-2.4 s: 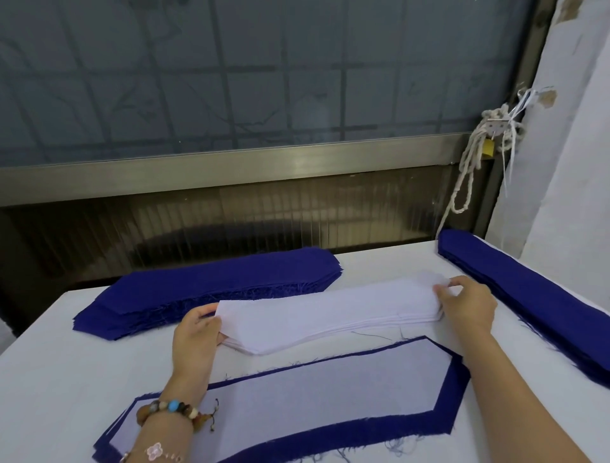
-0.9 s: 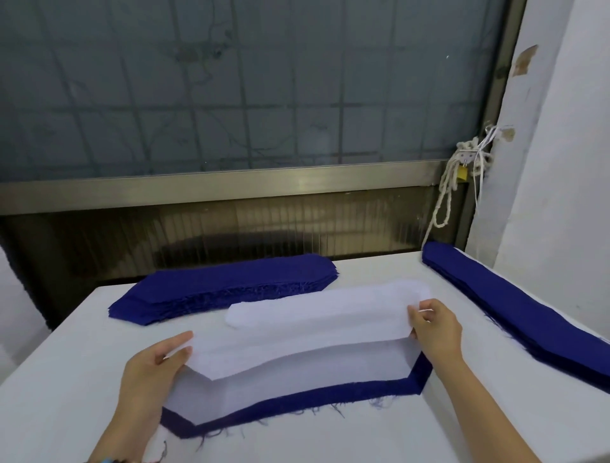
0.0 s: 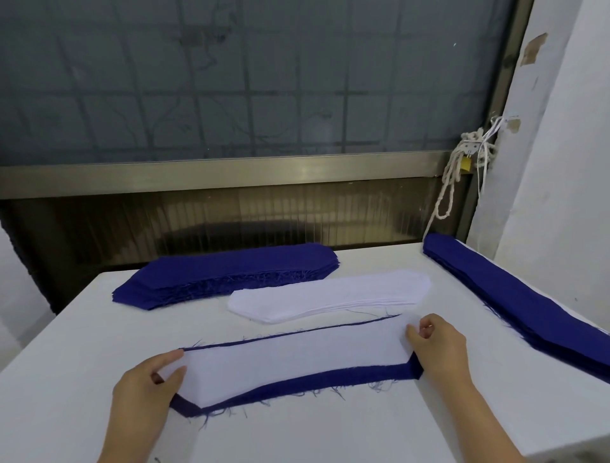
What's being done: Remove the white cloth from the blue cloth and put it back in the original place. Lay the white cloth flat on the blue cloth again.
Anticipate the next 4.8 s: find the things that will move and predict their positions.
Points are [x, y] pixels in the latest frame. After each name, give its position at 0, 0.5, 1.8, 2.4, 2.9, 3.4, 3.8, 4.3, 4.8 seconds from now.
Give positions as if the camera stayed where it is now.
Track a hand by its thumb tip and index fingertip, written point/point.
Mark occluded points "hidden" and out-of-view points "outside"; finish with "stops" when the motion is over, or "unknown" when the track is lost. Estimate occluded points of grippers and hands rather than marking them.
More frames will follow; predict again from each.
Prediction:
white cloth strip: [297, 354] [294, 355] [296, 352] [240, 346] stops
left hand: [179, 372]/[182, 357] [171, 374]/[167, 353] [196, 373]/[203, 365] [189, 287]/[198, 283] [177, 272]/[175, 262] [182, 271]/[153, 261] [180, 271]/[146, 268] [170, 273]/[168, 265] [162, 259]/[155, 250]
right hand: [412, 327]/[419, 336] [415, 330]/[421, 318] [400, 332]/[396, 334] [299, 285]/[294, 288] [235, 264]/[230, 260] [229, 266]/[239, 262] [231, 265]/[238, 258] stops

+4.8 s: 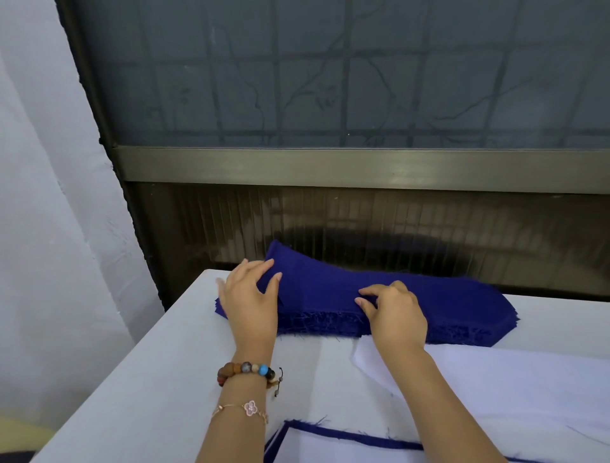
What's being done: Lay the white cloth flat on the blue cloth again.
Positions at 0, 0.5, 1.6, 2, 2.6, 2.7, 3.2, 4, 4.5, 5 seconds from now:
blue cloth strip: [360, 292] [365, 293] [364, 286] [362, 287] [381, 294] [379, 293] [405, 293] [460, 448] outside outside
left hand: [276, 274]/[269, 259] [283, 290]/[274, 256] [271, 267]/[275, 268] [266, 270]/[272, 282] [278, 282]/[276, 258] [275, 279]/[276, 261] [284, 283]/[284, 262] [281, 416]/[281, 385] [291, 458]/[295, 430] outside/[301, 436]
right hand: [359, 293]/[365, 282] [360, 293]/[366, 283] [385, 284]/[386, 271] [451, 285]/[464, 288] [495, 294]/[496, 302] [503, 290]/[501, 296] [562, 286]/[559, 291] outside outside outside

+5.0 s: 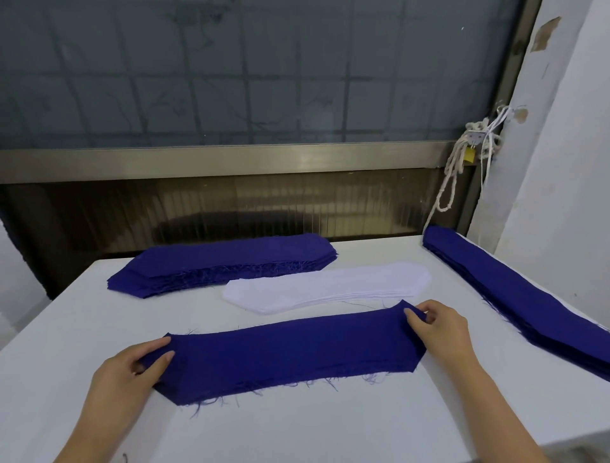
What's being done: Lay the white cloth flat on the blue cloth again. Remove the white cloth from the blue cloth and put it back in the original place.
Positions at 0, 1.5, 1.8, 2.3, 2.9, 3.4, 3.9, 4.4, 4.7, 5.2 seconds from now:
left hand: [171, 357]/[174, 340] [146, 377]/[174, 345] [161, 368]/[175, 354] [169, 368]/[176, 356] [188, 301]/[182, 318] [184, 258]/[178, 248] [167, 260]/[144, 261] [161, 261]/[144, 259] [157, 262]/[156, 257] [154, 262]/[139, 254]
right hand: [409, 313]/[413, 321] [420, 321]/[404, 319] [402, 322]/[396, 321] [397, 325]/[387, 323] [326, 289]/[317, 297] [266, 259]/[259, 244] [251, 250]/[255, 246] [248, 254]/[257, 243] stops

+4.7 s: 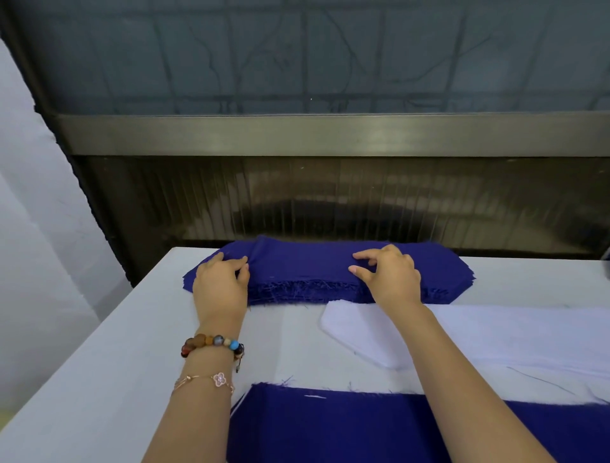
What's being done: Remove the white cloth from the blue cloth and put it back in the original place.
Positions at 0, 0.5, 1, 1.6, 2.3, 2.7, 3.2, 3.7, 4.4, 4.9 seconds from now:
blue cloth strip: [327, 262] [328, 260] [331, 261] [330, 251] [327, 258] [333, 259] [340, 255] [359, 252] [407, 321] [435, 399]
left hand: [240, 263]/[238, 254] [236, 262]/[219, 249] [228, 241]/[226, 239] [235, 243]/[235, 242] [218, 239]/[220, 229] [215, 243]/[215, 242] [217, 253]/[208, 245] [236, 246]/[224, 226] [261, 308]/[247, 281] [248, 363]/[250, 339]
right hand: [351, 265]/[358, 251] [352, 265]/[358, 251] [351, 264]/[358, 251] [342, 267]/[342, 231] [421, 256]/[424, 255] [450, 244]/[457, 258] [469, 243]/[467, 258] [498, 250]/[495, 256] [588, 324]/[598, 355] outside

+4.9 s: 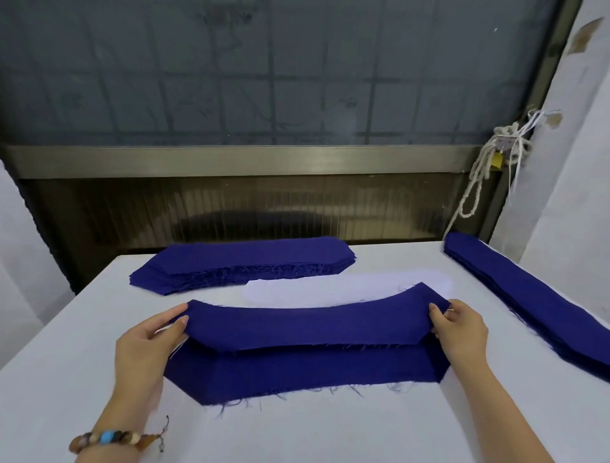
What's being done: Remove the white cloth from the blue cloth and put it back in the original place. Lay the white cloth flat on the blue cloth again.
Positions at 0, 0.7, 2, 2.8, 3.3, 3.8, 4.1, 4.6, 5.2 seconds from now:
blue cloth strip: [309, 326] [313, 351] stops
left hand: [182, 319]/[184, 303] [185, 356]/[197, 338] [184, 354]/[191, 338] [174, 361]/[187, 341] [171, 365]/[188, 347] [195, 356]/[196, 347] [198, 336]/[210, 332] [290, 280]/[287, 270] [281, 286]/[255, 276]
right hand: [434, 304]/[444, 322] [441, 331]/[451, 343] [441, 326]/[443, 334] [443, 324]/[441, 329] [450, 330]/[440, 320] [428, 329]/[423, 328] [430, 320]/[427, 325] [369, 282]/[365, 280] [356, 289]/[358, 285]

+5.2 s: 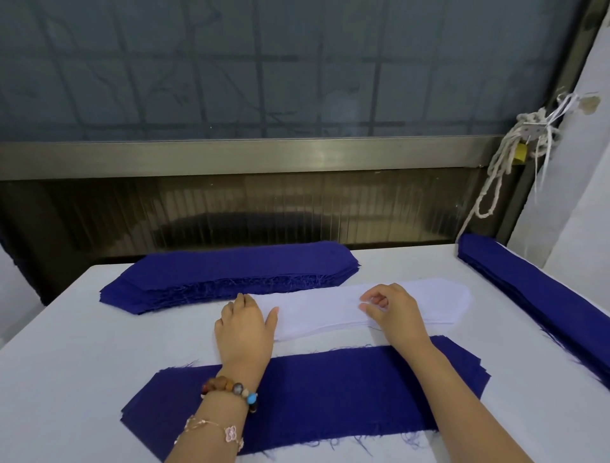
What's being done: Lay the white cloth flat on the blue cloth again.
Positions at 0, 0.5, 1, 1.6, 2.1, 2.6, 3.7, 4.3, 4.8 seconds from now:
white cloth strip: [343, 305] [345, 307] [346, 306] [343, 302] [351, 298] [349, 305] [323, 326] [318, 367] [304, 381]
left hand: [273, 303]/[244, 291] [269, 304]/[264, 296] [278, 308]/[280, 292] [273, 302]/[281, 302] [273, 303]/[281, 302] [261, 292]/[244, 270] [198, 321]/[195, 303] [179, 368]/[183, 355] [175, 392]/[180, 368]
right hand: [361, 304]/[362, 300] [362, 304]/[363, 300] [362, 302]/[362, 294] [375, 294]/[379, 285] [433, 287]/[437, 284] [457, 285]/[464, 286] [453, 297]/[454, 310] [462, 335]/[473, 355] [456, 357]/[474, 369]

